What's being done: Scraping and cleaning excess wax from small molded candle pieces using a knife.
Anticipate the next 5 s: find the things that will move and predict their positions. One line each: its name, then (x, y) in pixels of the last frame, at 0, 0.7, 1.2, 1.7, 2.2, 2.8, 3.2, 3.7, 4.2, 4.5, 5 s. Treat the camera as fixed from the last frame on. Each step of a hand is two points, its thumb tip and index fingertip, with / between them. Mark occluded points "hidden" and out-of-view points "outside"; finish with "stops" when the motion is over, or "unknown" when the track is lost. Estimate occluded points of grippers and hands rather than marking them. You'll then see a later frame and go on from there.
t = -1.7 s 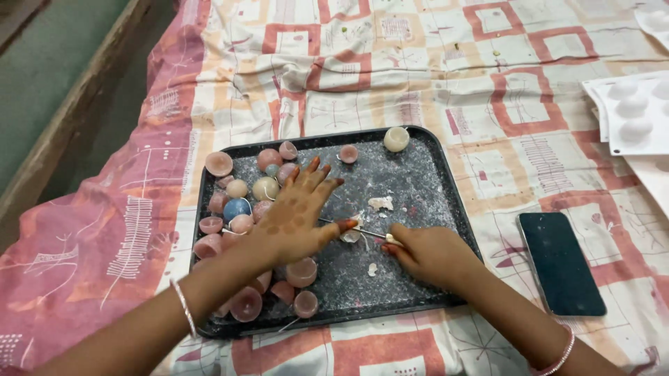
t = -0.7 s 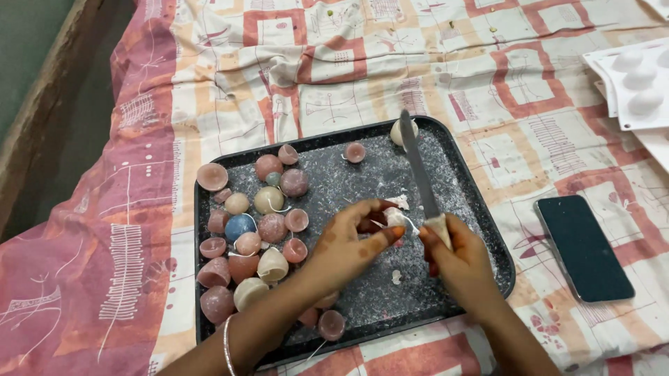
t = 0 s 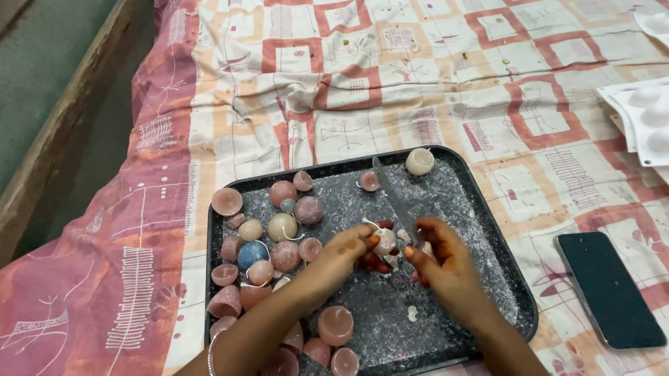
knife with cream handle: (410, 230) (403, 231) (408, 250) (406, 242) (440, 222) (402, 246) (402, 231) (408, 238) (407, 236) (406, 232) (405, 231)
pale pinkish-white wax candle piece: (385, 241) (389, 239) (391, 241) (387, 239) (366, 232) (371, 237) (365, 232) (379, 230) (385, 238) (390, 234) (394, 239)
left hand: (373, 239)/(393, 230) (381, 243)/(394, 235) (385, 235)/(395, 231) (377, 228)/(394, 233) (352, 219)/(375, 227) (387, 241)/(389, 236) (373, 227)/(372, 231) (376, 225)/(383, 220) (383, 235)/(388, 229) (378, 230)/(391, 230) (373, 247)/(392, 236)
right hand: (408, 251)/(411, 226) (400, 252)/(395, 241) (392, 251)/(390, 240) (395, 247)/(386, 240) (431, 219)/(408, 231) (384, 258)/(385, 220) (405, 236)/(395, 231) (386, 254)/(401, 210) (378, 259)/(411, 246) (383, 248)/(415, 253) (383, 249)/(414, 256)

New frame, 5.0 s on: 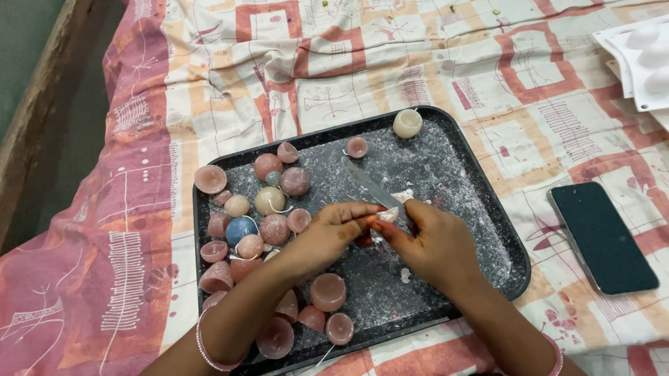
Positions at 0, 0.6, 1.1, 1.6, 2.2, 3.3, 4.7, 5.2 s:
left hand: (366, 225)/(386, 212) (367, 217)/(383, 218) (371, 218)/(384, 213) (370, 215)/(385, 207) (371, 213)/(384, 208) (371, 219)/(386, 211) (370, 213)/(382, 210) (361, 208)/(374, 211)
right hand: (375, 226)/(408, 231) (374, 233)/(408, 228) (376, 226)/(403, 229) (380, 217)/(392, 220) (381, 217)/(397, 220) (385, 222)/(393, 221) (374, 220)/(391, 220) (370, 219)/(392, 228)

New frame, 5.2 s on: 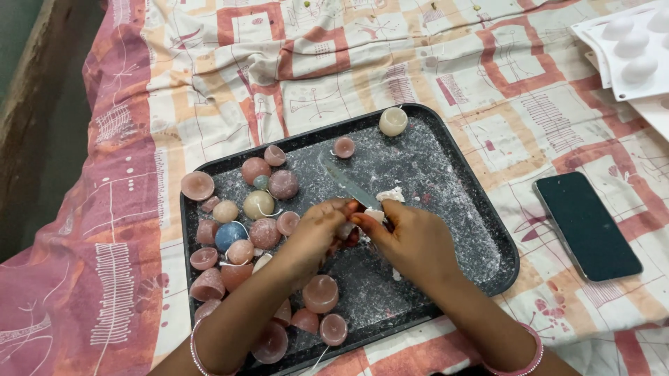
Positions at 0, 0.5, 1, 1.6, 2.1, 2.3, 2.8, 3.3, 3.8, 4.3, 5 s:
knife with cream handle: (376, 206) (375, 208) (373, 204) (386, 207) (389, 212) (389, 214) (380, 210) (369, 217) (392, 189) (393, 203) (389, 203)
pale pinkish-white wax candle piece: (373, 215) (369, 216) (369, 209) (374, 219) (379, 226) (378, 228) (378, 226) (372, 221) (344, 220) (369, 205) (380, 210)
left hand: (347, 209)/(360, 211) (373, 223)/(373, 215) (359, 206)/(368, 215) (357, 207)/(369, 212) (365, 215)/(371, 218) (362, 217)/(370, 220) (362, 218)/(376, 219) (351, 212)/(363, 216) (340, 213)/(341, 191) (354, 202)/(367, 197) (357, 206)/(368, 202)
right hand: (355, 219)/(379, 227) (368, 231)/(385, 218) (356, 227)/(385, 225) (358, 235)/(388, 226) (360, 238)/(398, 231) (370, 229)/(400, 233) (363, 231)/(392, 227) (361, 226)/(383, 222) (398, 187)/(402, 200) (365, 217)/(398, 224) (370, 220)/(398, 230)

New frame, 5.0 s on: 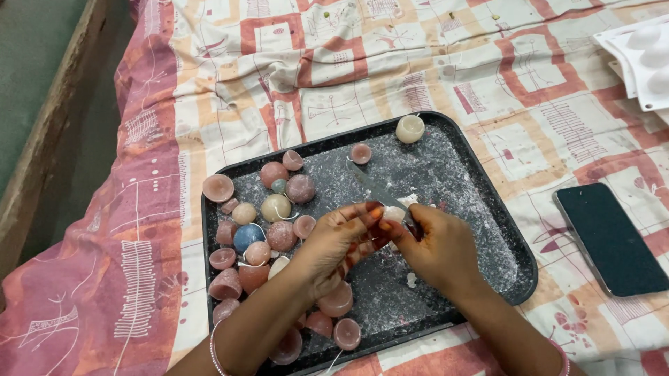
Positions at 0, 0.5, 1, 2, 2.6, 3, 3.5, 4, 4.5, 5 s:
knife with cream handle: (402, 209) (395, 209) (398, 209) (390, 215) (390, 213) (392, 213) (394, 214) (391, 211) (391, 216) (388, 211)
pale pinkish-white wax candle piece: (393, 215) (400, 223) (395, 219) (394, 230) (386, 226) (387, 224) (398, 230) (390, 225) (395, 233) (387, 227)
left hand: (371, 211)/(382, 208) (379, 218)/(389, 219) (371, 215)/(383, 215) (367, 226)/(380, 223) (365, 216)/(375, 216) (366, 215)/(373, 216) (373, 220)/(383, 222) (368, 215)/(376, 217) (371, 221)/(380, 224) (367, 217)/(376, 219)
right hand: (383, 224)/(411, 235) (388, 226)/(404, 228) (383, 223)/(402, 225) (381, 231)/(400, 230) (371, 231)/(401, 232) (369, 236)/(407, 239) (382, 230)/(404, 232) (374, 235)/(401, 231) (379, 233)/(400, 234) (379, 233)/(395, 228)

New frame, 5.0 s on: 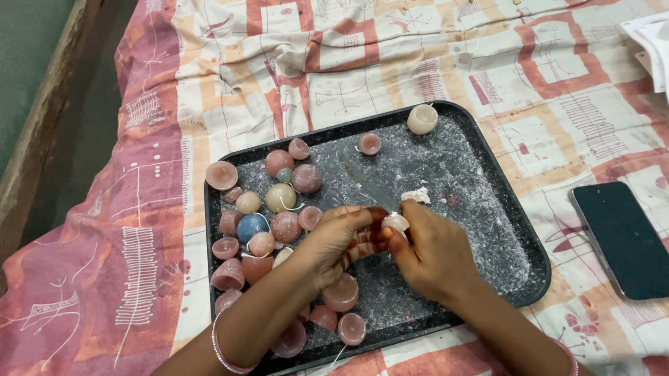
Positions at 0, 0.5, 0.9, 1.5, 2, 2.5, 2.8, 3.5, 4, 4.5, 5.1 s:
knife with cream handle: (396, 206) (398, 209) (398, 212) (395, 210) (409, 204) (409, 207) (417, 204) (418, 214) stops
pale pinkish-white wax candle piece: (395, 222) (393, 223) (398, 231) (394, 228) (404, 213) (395, 212) (398, 208) (413, 229) (407, 219) (402, 216) (410, 225)
left hand: (374, 211)/(383, 214) (379, 211)/(386, 216) (381, 216)/(385, 224) (381, 214)/(385, 224) (380, 214)/(396, 211) (378, 206)/(391, 205) (401, 229)/(400, 200) (394, 248)/(410, 222) (402, 233)/(401, 213) (402, 226)/(406, 219) (404, 238)/(412, 224)
right hand: (387, 229)/(404, 224) (380, 228)/(411, 233) (383, 234)/(409, 235) (380, 231)/(408, 230) (389, 216)/(414, 225) (389, 224)/(417, 227) (395, 219)/(426, 223) (392, 233)/(432, 231) (402, 226)/(427, 224) (394, 223)/(430, 232) (401, 230)/(427, 226)

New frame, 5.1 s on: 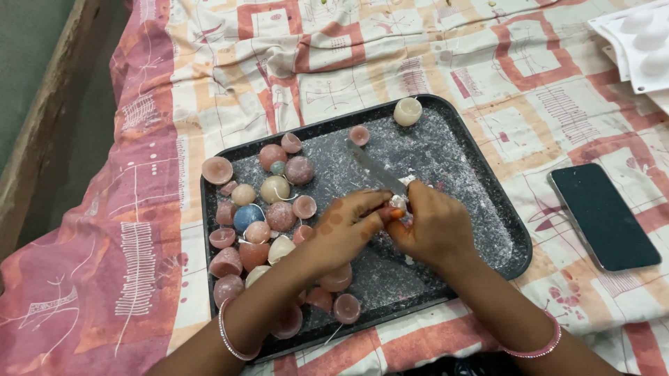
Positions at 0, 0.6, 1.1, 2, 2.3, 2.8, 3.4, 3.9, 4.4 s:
knife with cream handle: (403, 192) (397, 188) (389, 193) (400, 192) (422, 181) (428, 188) stops
pale pinkish-white wax candle piece: (397, 204) (388, 196) (388, 203) (369, 202) (369, 202) (379, 214) (388, 214) (389, 212) hidden
left hand: (392, 213)/(399, 202) (388, 201)/(392, 199) (376, 202)/(380, 209) (368, 185)/(366, 204) (362, 187)/(363, 197) (373, 194)/(375, 201) (376, 210)/(383, 207) (373, 205)/(377, 196) (375, 215)/(374, 199)
right hand: (389, 210)/(413, 205) (385, 205)/(406, 200) (370, 216)/(396, 208) (395, 199)/(401, 201) (409, 188)/(426, 174) (377, 223)/(382, 226) (396, 208)/(385, 223) (383, 220)/(390, 218) (389, 219)/(385, 229)

